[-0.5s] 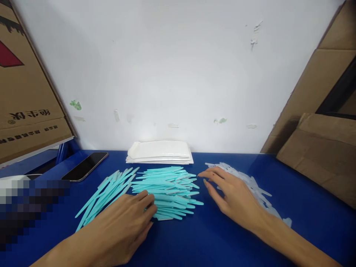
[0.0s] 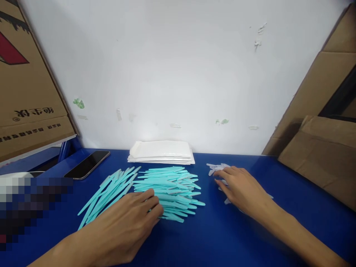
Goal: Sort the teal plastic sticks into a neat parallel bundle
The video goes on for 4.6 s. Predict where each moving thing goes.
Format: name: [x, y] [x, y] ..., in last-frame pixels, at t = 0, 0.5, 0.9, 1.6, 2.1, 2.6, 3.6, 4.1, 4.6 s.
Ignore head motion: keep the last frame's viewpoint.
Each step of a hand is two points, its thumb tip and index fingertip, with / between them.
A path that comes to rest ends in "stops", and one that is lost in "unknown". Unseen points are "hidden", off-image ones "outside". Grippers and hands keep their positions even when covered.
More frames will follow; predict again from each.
teal plastic stick: [161, 216] [168, 200] [169, 194] [171, 197] [172, 211] [121, 176] hidden hidden hidden
translucent plastic cap: hidden [221, 180] [206, 187] [196, 197] [187, 213] [130, 170] hidden hidden hidden
teal plastic stick: hidden [165, 214] [165, 214] [165, 214] [165, 214] [165, 214] [165, 212] [170, 220] [169, 201]
translucent plastic cap: hidden hidden hidden hidden hidden hidden hidden [203, 177] [204, 186]
left hand: [151, 219]/[151, 228] [145, 205]/[169, 200] [146, 199]/[169, 192] [148, 202]/[172, 195] [155, 208]/[174, 207] [119, 177]/[115, 185] [147, 216]/[154, 221] [154, 220]/[160, 227] [142, 207]/[170, 201]
right hand: [219, 178]/[214, 175] [224, 178]/[229, 188] [211, 188]/[208, 189] [204, 204]/[194, 198] [196, 218]/[185, 210] [206, 185]/[200, 178] [221, 185]/[205, 177] [214, 182]/[198, 177] [208, 185]/[206, 186]

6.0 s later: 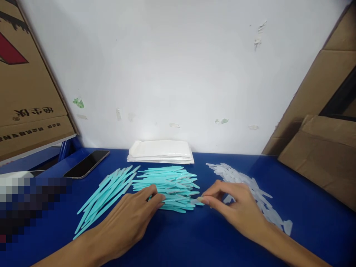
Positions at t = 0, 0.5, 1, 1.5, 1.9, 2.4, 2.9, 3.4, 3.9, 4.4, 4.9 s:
teal plastic stick: [166, 200] [167, 202] [171, 216] [157, 186] [125, 172] hidden hidden hidden hidden hidden hidden
translucent plastic cap: [198, 200] [198, 200] [188, 216] [174, 182] [129, 167] hidden hidden hidden hidden hidden hidden
teal plastic stick: hidden hidden hidden hidden hidden hidden hidden [163, 203] [163, 205] [164, 212] [168, 217]
translucent plastic cap: hidden hidden hidden hidden hidden hidden hidden hidden [214, 169] [206, 178] [199, 187]
teal plastic stick: hidden hidden hidden hidden hidden hidden hidden [165, 208] [166, 210] [169, 218] [170, 228]
left hand: [154, 202]/[162, 207] [159, 207]/[165, 209] [154, 220]/[175, 214] [150, 192]/[157, 188] [127, 172]/[124, 178] [158, 211]/[163, 207] [157, 206]/[163, 197] [158, 206]/[160, 200] [158, 205]/[157, 207] [160, 213]/[159, 214] [167, 223]/[161, 221]
right hand: [200, 195]/[202, 201] [202, 195]/[203, 202] [193, 222]/[195, 220] [200, 202]/[193, 193] [205, 192]/[198, 195] [214, 175]/[209, 176] [222, 177]/[216, 169] [221, 174]/[216, 175] [219, 171]/[209, 166] [208, 181]/[202, 177] [204, 192]/[196, 187]

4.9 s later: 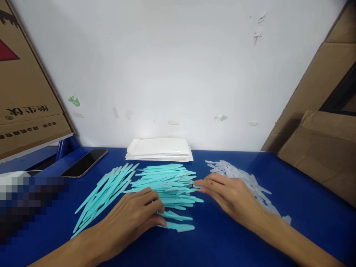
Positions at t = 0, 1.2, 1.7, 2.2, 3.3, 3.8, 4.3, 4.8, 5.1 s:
teal plastic stick: [166, 214] [165, 197] [166, 200] [166, 197] [99, 180] stops
translucent plastic cap: [197, 185] [195, 196] [192, 201] [187, 197] [123, 172] stops
teal plastic stick: [169, 225] [168, 225] [168, 225] [168, 225] [169, 221] [164, 193] [166, 196] stops
translucent plastic cap: hidden hidden hidden hidden [211, 171] [198, 173] [193, 193] stops
teal plastic stick: [169, 216] [161, 213] stops
left hand: [166, 220]/[159, 219] [158, 202]/[165, 201] [159, 204]/[166, 203] [159, 201]/[165, 198] [161, 223]/[164, 223] [157, 202]/[163, 205] [156, 204]/[167, 201] [155, 201]/[166, 198] [156, 203]/[167, 198]
right hand: [203, 190]/[194, 184] [200, 201]/[192, 191] [197, 206]/[190, 198] [195, 205]/[188, 193] [223, 178]/[207, 173] [210, 181]/[198, 172] [200, 201]/[193, 194] [201, 200]/[193, 192] [202, 198]/[196, 195]

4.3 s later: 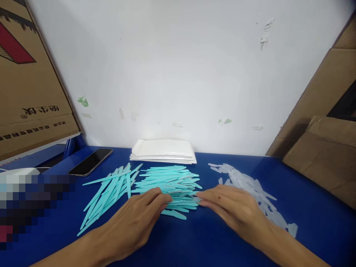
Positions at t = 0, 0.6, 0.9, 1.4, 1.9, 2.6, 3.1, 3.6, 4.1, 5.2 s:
teal plastic stick: [171, 197] [171, 196] [172, 196] [175, 210] [121, 166] hidden hidden hidden hidden hidden
translucent plastic cap: [197, 196] [196, 196] [196, 196] [188, 211] [130, 159] hidden hidden hidden hidden hidden
teal plastic stick: [166, 212] [166, 212] [166, 212] [166, 212] [166, 212] [169, 213] [171, 215] [170, 199] [171, 198] [178, 216]
translucent plastic cap: hidden hidden hidden hidden hidden hidden [216, 177] [205, 180] [196, 194] [186, 217]
left hand: [160, 205]/[172, 202] [160, 202]/[170, 199] [161, 204]/[171, 199] [166, 216]/[178, 212] [121, 165]/[118, 174] [161, 218]/[160, 221] [159, 216]/[161, 223] [164, 207]/[169, 204] [164, 205]/[169, 205] [172, 222]/[182, 217]
right hand: [205, 204]/[197, 197] [205, 202]/[198, 194] [207, 201]/[200, 197] [196, 216]/[190, 210] [206, 196]/[196, 192] [222, 177]/[219, 175] [224, 181]/[217, 183] [217, 184]/[203, 182] [210, 198]/[193, 198] [202, 226]/[181, 228]

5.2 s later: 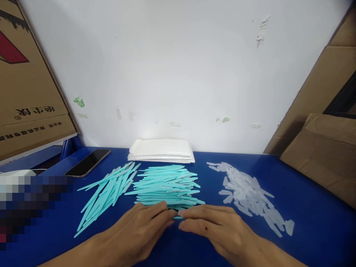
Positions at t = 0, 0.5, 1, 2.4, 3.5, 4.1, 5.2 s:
teal plastic stick: [174, 216] [132, 161] [127, 164] hidden hidden hidden hidden
translucent plastic cap: [184, 217] [144, 157] [131, 159] hidden hidden hidden hidden
teal plastic stick: hidden hidden hidden [164, 196] [164, 192] [167, 205] [119, 170]
translucent plastic cap: hidden hidden hidden [209, 180] [195, 189] [188, 205] [127, 162]
left hand: [169, 222]/[180, 217] [134, 164]/[131, 168] [133, 169]/[131, 174] [161, 205]/[162, 205] [158, 196]/[161, 199] [158, 207]/[168, 206] [113, 176]/[113, 181]
right hand: [199, 225]/[179, 227] [212, 186]/[200, 177] [209, 184]/[199, 177] [224, 182]/[210, 180] [207, 193]/[196, 186] [204, 207]/[190, 203] [214, 184]/[203, 182]

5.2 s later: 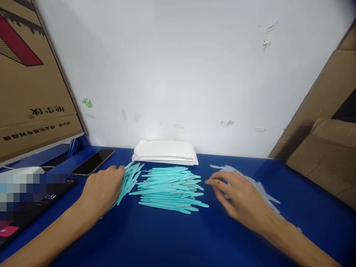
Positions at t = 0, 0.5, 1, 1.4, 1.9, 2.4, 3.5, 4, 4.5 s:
teal plastic stick: hidden hidden hidden hidden [161, 185] [167, 188] [175, 211] [131, 160] hidden
translucent plastic cap: hidden hidden hidden hidden [211, 177] [211, 178] [187, 212] [139, 157] hidden
left hand: [118, 175]/[118, 180] [163, 211]/[165, 208] [163, 210]/[163, 209] [155, 193]/[156, 190] [154, 190]/[155, 194] [148, 191]/[166, 188] [161, 214]/[184, 211] [128, 167]/[129, 171] [157, 190]/[162, 190]
right hand: [218, 187]/[207, 184] [216, 181]/[213, 168] [213, 181]/[212, 167] [213, 183]/[210, 169] [228, 187]/[207, 178] [216, 181]/[207, 179] [194, 218]/[181, 209] [219, 182]/[208, 175] [215, 179]/[208, 170]

